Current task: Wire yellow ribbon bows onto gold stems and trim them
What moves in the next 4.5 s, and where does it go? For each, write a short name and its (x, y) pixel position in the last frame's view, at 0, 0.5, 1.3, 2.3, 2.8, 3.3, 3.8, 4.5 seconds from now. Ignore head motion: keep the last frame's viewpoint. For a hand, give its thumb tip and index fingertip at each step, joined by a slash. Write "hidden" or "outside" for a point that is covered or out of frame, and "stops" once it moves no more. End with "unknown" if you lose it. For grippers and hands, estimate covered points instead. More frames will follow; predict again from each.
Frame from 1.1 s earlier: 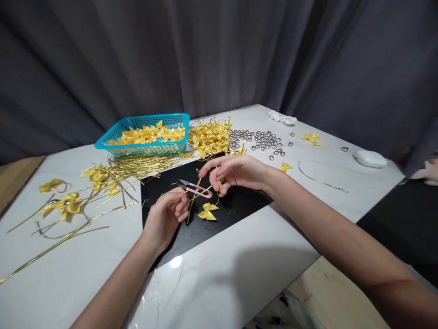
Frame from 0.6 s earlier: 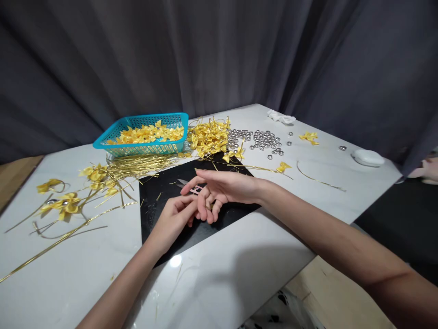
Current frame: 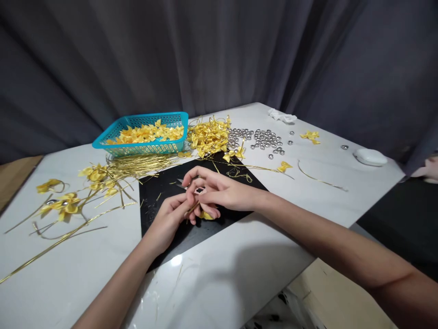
gold wire stem: (194, 206) (194, 199) (194, 193) (195, 196) (195, 196) (197, 195) (196, 188) (199, 182)
yellow ribbon bow: (207, 215) (207, 215) (207, 215) (207, 215) (207, 215) (207, 215) (207, 215) (216, 214)
left hand: (202, 197)/(201, 210) (200, 194)/(202, 200) (191, 198)/(191, 208) (198, 197)/(200, 208) (198, 195)/(201, 206) (198, 197)/(199, 208) (197, 193)/(196, 192) (215, 211)/(201, 217)
right hand: (197, 200)/(188, 187) (194, 196)/(192, 192) (194, 192)/(198, 196) (191, 196)/(196, 197) (193, 192)/(196, 197) (189, 190)/(196, 195) (198, 185)/(201, 189) (205, 177)/(208, 180)

